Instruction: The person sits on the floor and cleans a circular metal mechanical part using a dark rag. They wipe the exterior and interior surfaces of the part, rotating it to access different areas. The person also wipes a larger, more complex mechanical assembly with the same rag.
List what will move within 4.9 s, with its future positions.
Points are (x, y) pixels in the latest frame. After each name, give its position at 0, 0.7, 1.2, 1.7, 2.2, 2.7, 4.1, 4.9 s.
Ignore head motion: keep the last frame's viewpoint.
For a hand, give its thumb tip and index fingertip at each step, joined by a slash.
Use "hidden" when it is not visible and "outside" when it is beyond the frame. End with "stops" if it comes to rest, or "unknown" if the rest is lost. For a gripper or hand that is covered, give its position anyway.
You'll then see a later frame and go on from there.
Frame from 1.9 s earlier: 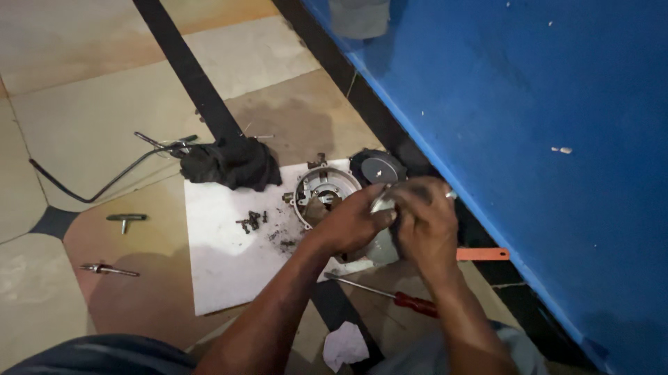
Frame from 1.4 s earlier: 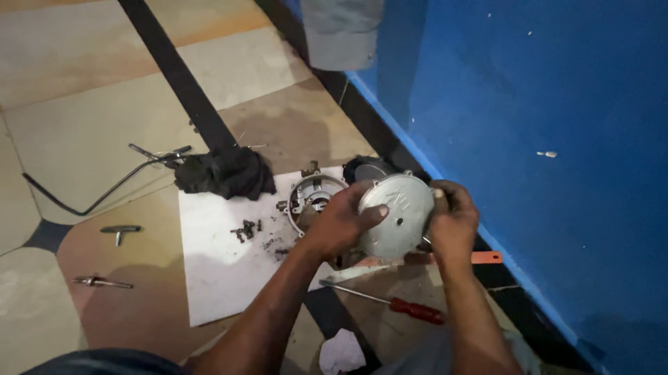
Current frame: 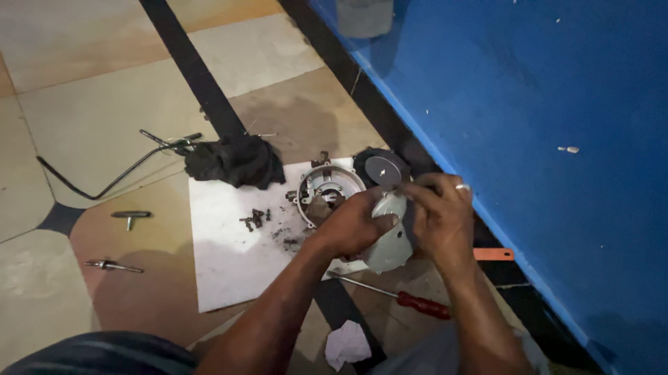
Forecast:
round silver metal cover: (388, 233) (391, 215) (386, 221) (403, 203) (404, 184) (410, 183) (388, 166) (392, 170)
olive-brown rag: (408, 214) (418, 210) (320, 212) (324, 215) (403, 212) (403, 217) (396, 208) (394, 213)
left hand: (393, 223)/(398, 194) (390, 213)/(393, 193) (388, 215)/(403, 190) (395, 223)/(408, 203) (392, 206)/(402, 192) (399, 203)/(408, 193) (377, 195)/(395, 168) (383, 200)/(399, 171)
right hand: (417, 198)/(401, 186) (425, 192)/(421, 184) (395, 198)/(395, 185) (414, 193)/(418, 182) (406, 211)/(409, 193) (412, 203)/(417, 187) (416, 192)/(416, 183) (407, 196)/(410, 189)

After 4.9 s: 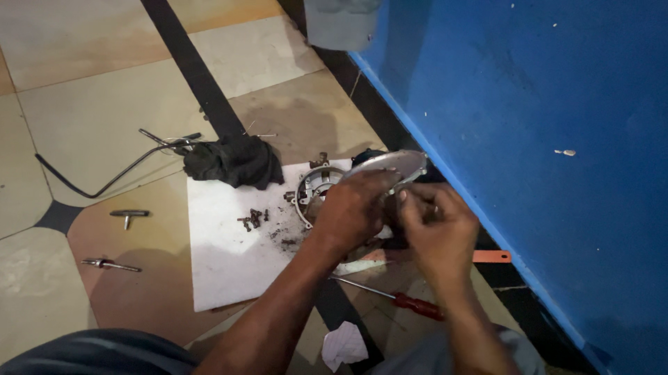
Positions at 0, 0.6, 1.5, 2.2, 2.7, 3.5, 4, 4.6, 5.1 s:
round silver metal cover: (390, 171) (394, 172) (397, 171) (418, 198) (400, 183) (393, 176) (398, 181) (396, 178) (405, 188)
olive-brown rag: (392, 214) (397, 212) (393, 211) (427, 220) (405, 222) (399, 205) (393, 219) (400, 207) (399, 222)
left hand: (382, 201)/(398, 172) (385, 201)/(401, 175) (383, 204)/(396, 176) (413, 217)/(420, 196) (402, 201)/(409, 178) (392, 207)/(400, 179) (391, 211)/(400, 186) (395, 207)/(395, 137) (401, 211)/(401, 143)
right hand: (405, 197)/(408, 190) (412, 190)/(419, 186) (410, 187)/(415, 185) (464, 176)/(464, 177) (415, 198)/(417, 184) (396, 205)/(404, 194) (397, 206)/(405, 206) (399, 208)/(401, 209) (413, 198)/(414, 202)

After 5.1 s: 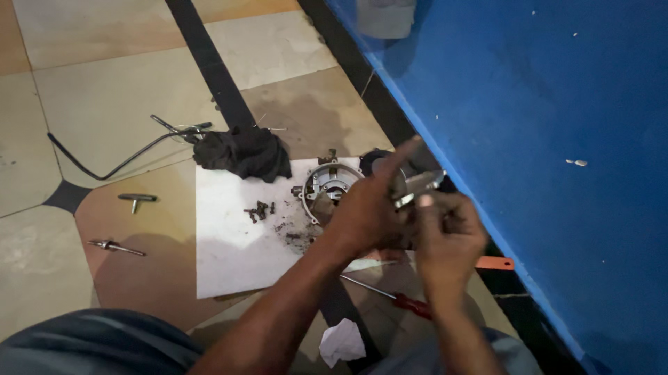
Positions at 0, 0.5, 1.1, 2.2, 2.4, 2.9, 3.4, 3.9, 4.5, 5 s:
round silver metal cover: (417, 187) (425, 183) (412, 180) (431, 187) (415, 182) (411, 194) (409, 186) (411, 184) (417, 195) (402, 188)
olive-brown rag: (409, 221) (408, 225) (418, 207) (429, 223) (418, 216) (419, 222) (415, 221) (419, 215) (427, 209) (402, 222)
left hand: (411, 210)/(416, 142) (409, 213)/(428, 140) (405, 206)/(395, 126) (417, 211)/(439, 153) (403, 210)/(408, 143) (407, 217)/(414, 148) (396, 213)/(407, 147) (399, 210)/(411, 148) (403, 225)/(419, 156) (395, 208)/(397, 151)
right hand: (425, 197)/(426, 202) (420, 205)/(423, 212) (402, 208)/(405, 210) (414, 203)/(418, 200) (400, 199)/(404, 194) (438, 189)/(438, 191) (400, 202)/(403, 195) (404, 198)/(407, 192) (414, 190)/(419, 193) (416, 190)/(420, 184)

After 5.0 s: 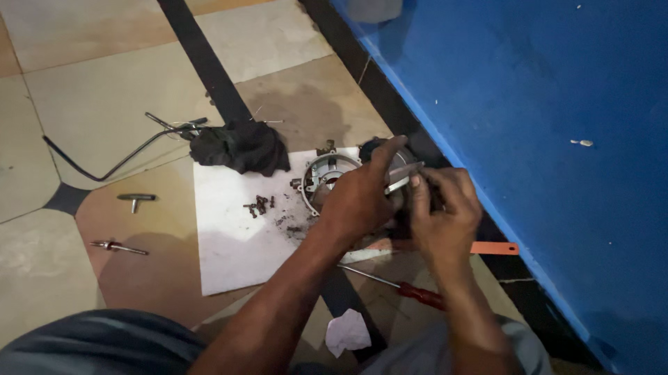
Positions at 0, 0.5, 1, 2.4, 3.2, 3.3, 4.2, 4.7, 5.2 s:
round silver metal cover: (402, 177) (402, 168) (402, 175) (390, 167) (410, 179) (407, 178) (395, 171) (398, 175) (397, 205)
olive-brown rag: (403, 211) (396, 207) (396, 212) (392, 202) (429, 201) (420, 202) (393, 230) (424, 226) (447, 180)
left hand: (396, 197)/(396, 138) (396, 190)/(398, 135) (399, 192)/(401, 136) (391, 188)/(392, 128) (413, 194)/(413, 174) (410, 194)/(409, 174) (368, 143)/(370, 137) (358, 145)/(369, 146) (359, 171)/(388, 182)
right hand: (416, 179)/(420, 171) (407, 181)/(410, 181) (414, 184)/(418, 182) (407, 191)/(410, 182) (447, 168)/(448, 161) (436, 176)/(436, 166) (455, 174)/(445, 181) (448, 170)/(438, 167) (443, 177)/(437, 172)

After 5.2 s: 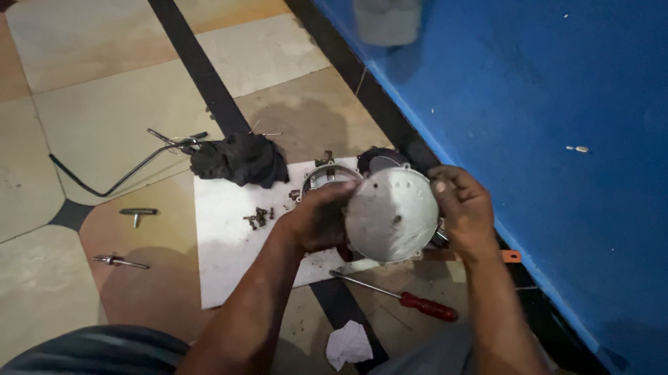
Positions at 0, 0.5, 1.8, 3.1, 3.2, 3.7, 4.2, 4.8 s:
round silver metal cover: (391, 215) (397, 232) (373, 210) (392, 192) (413, 215) (374, 200) (394, 238) (252, 175)
olive-brown rag: (440, 187) (424, 180) (387, 202) (393, 234) (429, 239) (406, 235) (434, 216) (348, 236)
left hand: (351, 182)/(382, 191) (370, 203)/(410, 213) (343, 179)/(396, 196) (386, 192)/(404, 191) (418, 226)/(420, 193) (350, 176)/(380, 184) (390, 211)/(402, 228) (298, 191)/(245, 138)
right hand: (436, 185)/(430, 180) (416, 184)/(415, 171) (387, 210)/(377, 197) (412, 172)/(415, 172) (442, 159)/(440, 167) (424, 169)/(423, 168) (457, 168)/(460, 165) (349, 244)/(361, 217)

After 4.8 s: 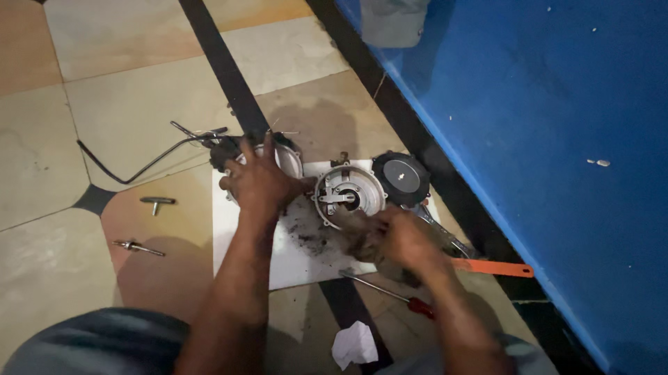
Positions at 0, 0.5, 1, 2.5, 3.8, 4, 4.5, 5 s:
round silver metal cover: (273, 170) (248, 189) (255, 189) stops
olive-brown rag: (362, 235) (396, 259) (401, 257) (398, 259) (408, 221) (429, 220) (410, 222) (419, 208)
metal housing assembly with fittings: (349, 196) (349, 196) (366, 175) (374, 203) (371, 185) (371, 190) (338, 189) (366, 193)
left hand: (316, 188)/(268, 134) (302, 180)/(288, 136) (316, 141)/(302, 128) (362, 176)/(373, 168) (370, 180)/(375, 174) (363, 175)/(369, 172) (353, 177)/(337, 160) (375, 213)/(367, 175)
right hand: (363, 243)/(375, 218) (378, 231)/(382, 214) (400, 191)/(409, 173) (400, 190)/(390, 185) (431, 213)/(433, 210) (455, 198)/(458, 215) (409, 245)/(421, 214) (444, 192)/(439, 190)

